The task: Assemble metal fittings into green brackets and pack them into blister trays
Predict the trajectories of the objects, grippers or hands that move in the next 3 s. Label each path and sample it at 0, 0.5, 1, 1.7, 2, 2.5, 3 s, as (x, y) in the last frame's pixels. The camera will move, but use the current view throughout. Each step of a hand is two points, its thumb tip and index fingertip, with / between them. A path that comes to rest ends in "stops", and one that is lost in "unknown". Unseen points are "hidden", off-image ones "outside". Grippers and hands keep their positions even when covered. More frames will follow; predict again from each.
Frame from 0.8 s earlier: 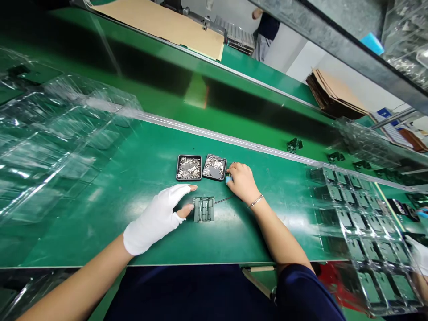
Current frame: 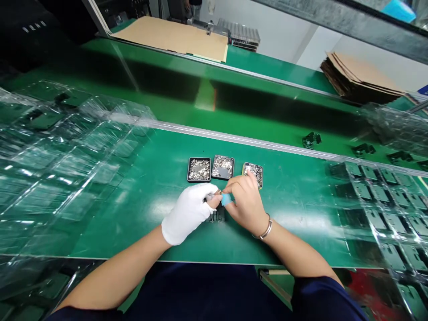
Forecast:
left hand: (222, 193)/(213, 205) (218, 193)/(212, 205) (218, 193)/(212, 201) (221, 190)/(214, 202) (214, 188)/(212, 197) (219, 197)/(214, 203) (212, 202)/(217, 196)
right hand: (226, 195)/(221, 194) (232, 197)/(227, 198) (239, 198)/(229, 198) (236, 204)/(222, 205) (256, 178)/(247, 174) (223, 201)/(221, 202) (219, 202)/(215, 203)

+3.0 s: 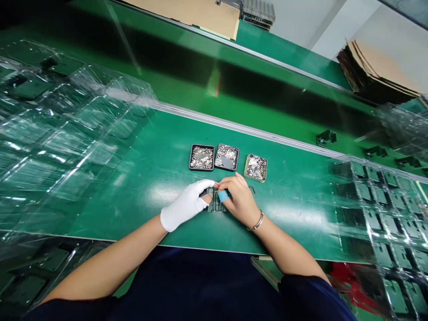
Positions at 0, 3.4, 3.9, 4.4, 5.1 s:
green plastic bracket: (217, 200) hidden (301, 129) stops
green plastic bracket: hidden outside (174, 290) (207, 213) (204, 209)
left hand: (214, 193)/(220, 187) (47, 118)/outside (180, 287)/(192, 216) (189, 165)/(194, 156) (202, 157)/(202, 161)

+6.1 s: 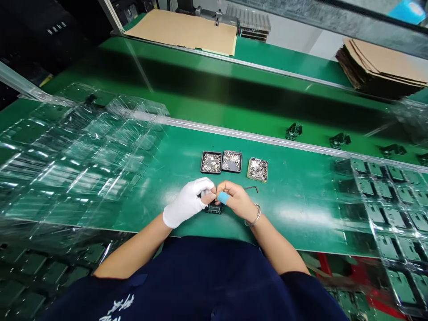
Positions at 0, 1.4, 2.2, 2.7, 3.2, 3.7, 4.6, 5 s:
left hand: (217, 194)/(213, 198) (216, 214)/(217, 198) (217, 207)/(217, 195) (213, 202)/(209, 186) (212, 201)/(211, 187) (218, 195)/(216, 205) (216, 206)/(215, 187) (216, 205)/(218, 190)
right hand: (214, 196)/(217, 196) (222, 203)/(219, 204) (223, 200)/(220, 197) (242, 167)/(237, 167) (239, 161)/(235, 162) (224, 197)/(213, 197) (226, 195)/(223, 198) (226, 199)/(220, 200)

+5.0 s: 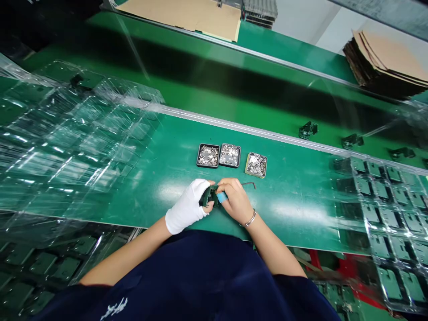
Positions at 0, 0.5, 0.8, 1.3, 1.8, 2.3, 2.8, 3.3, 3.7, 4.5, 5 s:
green plastic bracket: (209, 196) (207, 198) (206, 204) (207, 202) (210, 200) (208, 196) (207, 191) (207, 189) (207, 188) (220, 186) (219, 194)
black hex key: (248, 183) (248, 183) (248, 183) (248, 183) (248, 183) (235, 184) (224, 186) (219, 183) (220, 182) (246, 184) (246, 184)
left hand: (211, 199)/(214, 184) (213, 204)/(213, 188) (207, 192)/(205, 196) (205, 193)/(206, 195) (207, 191)/(207, 195) (207, 186)/(206, 168) (205, 201)/(206, 179) (203, 196)/(203, 180) (204, 196)/(204, 180) (212, 197)/(213, 174) (214, 201)/(218, 183)
right hand: (222, 194)/(216, 194) (222, 198)/(213, 193) (216, 198)/(207, 195) (219, 195)/(210, 194) (220, 193)/(213, 192) (225, 186)/(219, 186) (235, 190)/(227, 188) (226, 191)/(219, 189) (227, 193)/(220, 192) (218, 199)/(214, 197) (259, 165)/(253, 163)

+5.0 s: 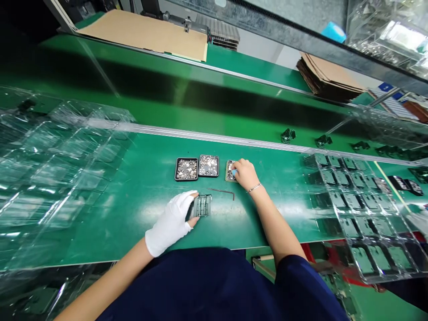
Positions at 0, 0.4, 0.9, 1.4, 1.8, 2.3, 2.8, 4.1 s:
left hand: (197, 215)/(198, 196) (194, 203)/(194, 187) (192, 200)/(194, 186) (189, 200)/(191, 187) (186, 197)/(188, 187) (194, 200)/(193, 208) (197, 202)/(204, 194) (202, 196)/(203, 195)
right hand: (239, 171)/(233, 170) (239, 171)/(234, 169) (237, 170)/(232, 169) (237, 171)/(231, 170) (239, 167)/(234, 164) (201, 200)/(196, 201) (207, 198)/(204, 199) (207, 199)/(205, 195)

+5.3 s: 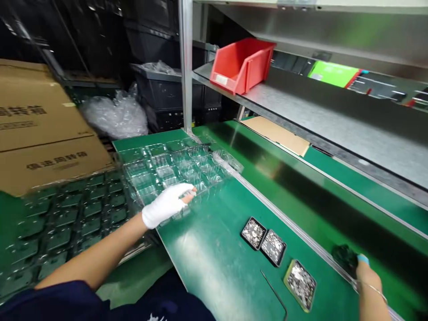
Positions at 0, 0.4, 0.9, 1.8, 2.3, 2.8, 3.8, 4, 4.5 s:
green plastic bracket: (345, 259) (339, 250) (352, 255) stops
green plastic bracket: (205, 148) (205, 148) (216, 149) (252, 268) (249, 281) stops
left hand: (194, 193)/(196, 192) (199, 160)/(200, 159) (218, 150)/(218, 147) (243, 271)/(249, 261) (252, 230)/(249, 231) (255, 227)/(250, 230) (256, 235)/(250, 239) (255, 235)/(249, 239) (261, 234)/(254, 241)
right hand: (361, 251)/(351, 260) (345, 248)/(363, 251) (356, 268)/(370, 265) (263, 283)/(258, 265) (256, 297)/(254, 268) (271, 291)/(271, 268) (263, 236)/(257, 233) (263, 236)/(258, 231) (262, 240)/(257, 236)

